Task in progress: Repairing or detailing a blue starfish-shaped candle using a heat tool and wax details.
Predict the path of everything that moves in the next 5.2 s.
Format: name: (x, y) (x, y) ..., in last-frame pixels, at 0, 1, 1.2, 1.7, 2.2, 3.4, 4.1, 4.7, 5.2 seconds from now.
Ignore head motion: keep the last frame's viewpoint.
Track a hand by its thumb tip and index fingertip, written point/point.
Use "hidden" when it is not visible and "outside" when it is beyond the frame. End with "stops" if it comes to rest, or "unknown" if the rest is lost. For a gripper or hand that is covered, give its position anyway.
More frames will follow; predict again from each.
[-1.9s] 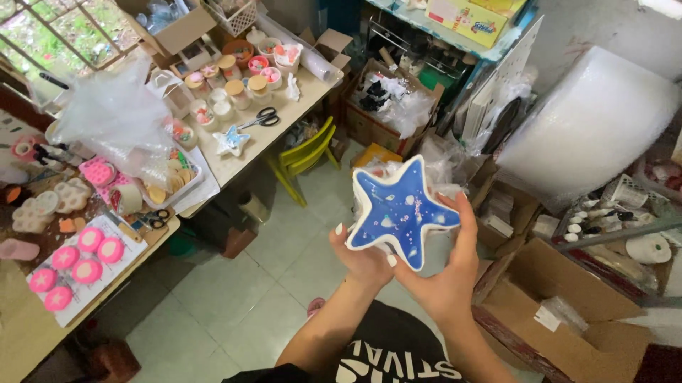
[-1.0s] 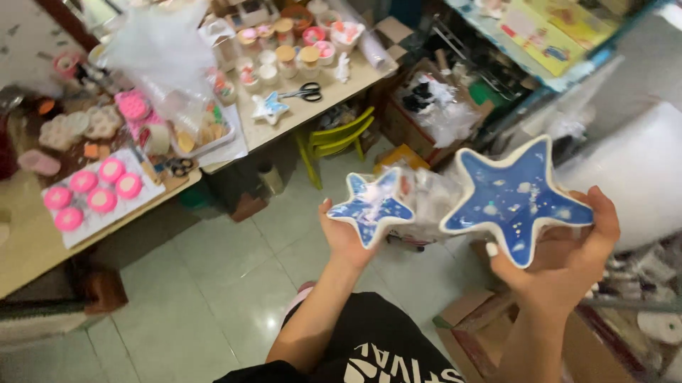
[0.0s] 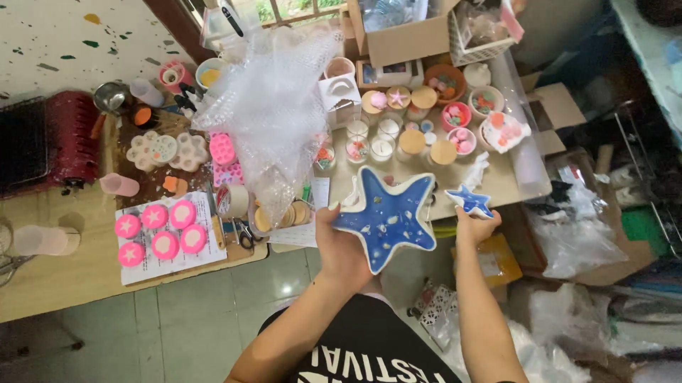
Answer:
blue starfish candle with colorful sprinkles: (471, 202) hidden hidden hidden hidden (464, 106) stops
blue starfish candle with white shells: (388, 217) (415, 161) (407, 158) (397, 155) (393, 147) (391, 144) (390, 151) (394, 151) (408, 150)
left hand: (334, 203)/(383, 181) (367, 143)/(406, 129) (362, 136)/(408, 124) (355, 140)/(392, 128) (359, 131)/(394, 123) (355, 129)/(383, 123) (363, 150)/(398, 134) (367, 153)/(403, 140) (385, 160)/(423, 151)
right hand: (459, 205)/(493, 209) (471, 158)/(462, 152) (469, 153)/(455, 147) (438, 191)/(444, 178) (436, 168)/(439, 172) (464, 185)/(458, 174) (412, 185)/(415, 167) (432, 175)/(426, 192) (440, 169)/(433, 185)

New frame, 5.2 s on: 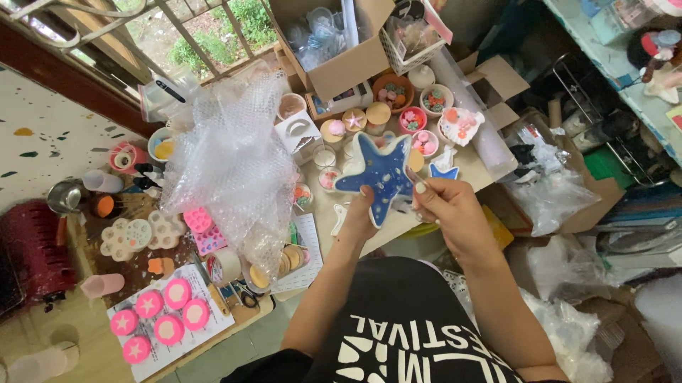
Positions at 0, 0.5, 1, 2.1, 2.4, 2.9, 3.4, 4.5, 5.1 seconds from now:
blue starfish candle with white shells: (382, 176) (399, 175) (374, 154) (401, 172) (402, 180) (419, 202) (391, 195) (385, 203) (434, 190)
clear plastic wrap: (411, 183) (429, 179) (406, 194) (416, 187) (424, 174) (443, 157) (506, 153) hidden hidden
left hand: (363, 192)/(396, 170) (381, 189)/(399, 169) (350, 171)/(392, 147) (377, 174)/(415, 170) (389, 221)/(419, 188) (394, 229)/(435, 216) (350, 227)/(412, 196) (371, 261)/(409, 213) (380, 205)/(465, 176)
right hand: (418, 190)/(415, 206) (448, 160)/(447, 185) (408, 217)/(413, 188) (414, 197)/(414, 198) (418, 191)/(420, 183) (460, 135)/(454, 135) (514, 120)/(513, 137) (429, 199)/(437, 201) (505, 162)/(518, 165)

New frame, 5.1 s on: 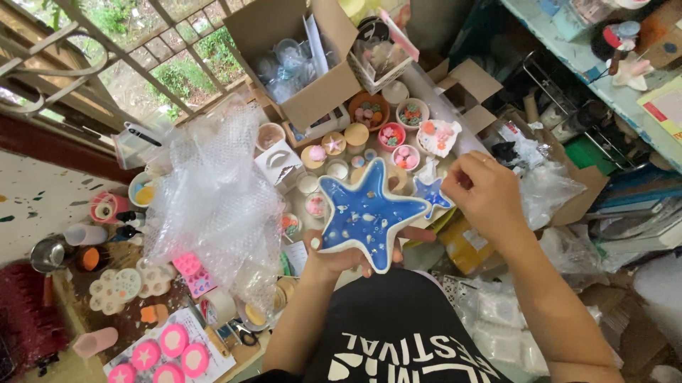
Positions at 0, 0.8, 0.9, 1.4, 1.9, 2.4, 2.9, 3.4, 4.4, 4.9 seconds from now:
blue starfish candle with white shells: (370, 216) (431, 197) (435, 195) (452, 200) (474, 219) (469, 240) (465, 254) (467, 261) (441, 227) (439, 231)
left hand: (314, 238)/(401, 197) (389, 175)/(458, 196) (396, 174)/(459, 197) (413, 171)/(475, 201) (445, 191)/(475, 239) (439, 202)/(472, 254) (431, 192)/(468, 261) (442, 199)/(466, 275) (407, 199)/(451, 237) (407, 195)/(447, 241)
right hand: (445, 176)/(457, 178) (456, 185)/(447, 184) (459, 172)/(458, 171) (516, 155)/(482, 159) (493, 189)/(491, 164) (488, 161)/(487, 152) (470, 212)/(460, 205) (461, 227)/(460, 229) (481, 182)/(465, 186) (465, 206)/(468, 210)

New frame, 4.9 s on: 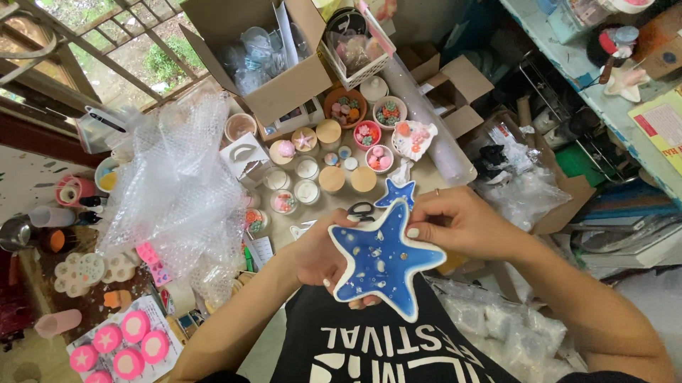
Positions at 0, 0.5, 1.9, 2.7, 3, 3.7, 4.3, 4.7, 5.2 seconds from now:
blue starfish candle with white shells: (384, 259) (383, 259) (353, 230) (342, 244) (342, 242) (347, 247) (344, 252) (345, 254) (339, 261)
left hand: (354, 217)/(393, 268) (349, 220)/(390, 276) (317, 201)/(378, 221) (302, 204)/(370, 213) (300, 207)/(368, 231) (307, 227)/(357, 257) (304, 230)/(356, 271) (305, 231)/(353, 274) (296, 241)/(364, 233)
right hand: (411, 235)/(417, 237) (413, 220)/(424, 218) (390, 237)/(380, 216) (403, 227)/(406, 217) (405, 207)/(409, 204) (393, 230)/(396, 209) (413, 221)/(405, 212) (405, 218)/(403, 220) (403, 215)/(395, 216)

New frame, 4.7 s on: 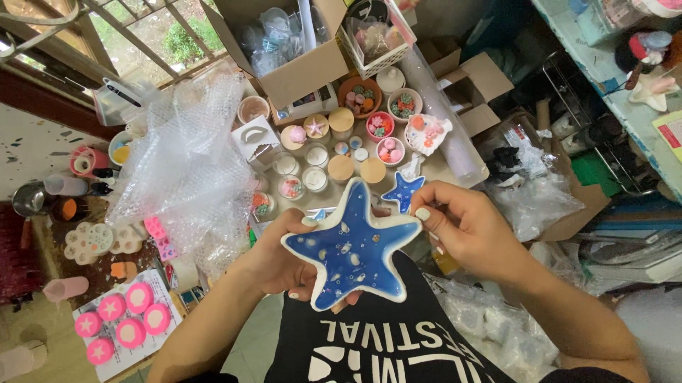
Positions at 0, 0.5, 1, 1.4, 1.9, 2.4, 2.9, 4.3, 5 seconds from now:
blue starfish candle with white shells: (352, 246) (346, 252) (350, 265) (356, 242) (358, 220) (356, 215) (351, 206) (364, 194) (366, 213)
clear plastic wrap: hidden hidden hidden hidden (387, 230) (385, 215) (359, 241) (389, 199) (406, 182)
left hand: (313, 220)/(359, 267) (304, 229)/(373, 226) (304, 243)/(358, 273) (295, 191)/(353, 227) (352, 269)/(338, 171) (347, 262)/(364, 180) (342, 240)/(349, 178) (356, 218)/(379, 193) (344, 244)/(385, 220)
right hand: (417, 214)/(414, 217) (413, 211)/(406, 212) (413, 225)/(374, 240) (416, 227)/(394, 232) (394, 240)/(383, 255) (409, 226)/(397, 243) (365, 231)/(380, 204) (402, 197)/(413, 196) (482, 179)/(482, 163)

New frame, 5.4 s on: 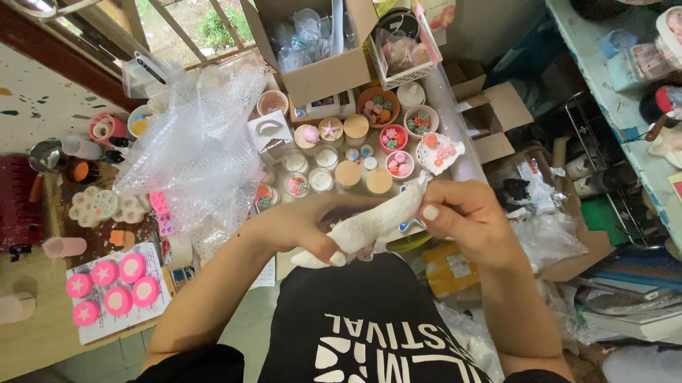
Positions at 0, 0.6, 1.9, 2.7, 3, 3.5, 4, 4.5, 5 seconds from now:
blue starfish candle with white shells: (368, 224) (354, 197) (367, 151) (378, 159) (385, 154) (435, 161) (447, 170) (444, 177) (463, 191)
clear plastic wrap: (424, 183) hidden (384, 216) (613, 206) hidden hidden hidden hidden hidden
left hand: (335, 258)/(391, 213) (332, 228)/(378, 202) (352, 182)/(369, 162) (364, 185)/(398, 168) (389, 199)/(361, 120) (421, 202)/(401, 106) (420, 219)/(428, 124) (420, 228)/(423, 123) (423, 228)/(445, 148)
right hand: (425, 211)/(425, 222) (409, 221)/(413, 219) (389, 242)/(394, 243) (657, 198)/(658, 193) (666, 217)/(664, 209) (620, 169)/(621, 168) (497, 171)/(507, 156) (497, 172)/(503, 162) (519, 190)/(518, 160)

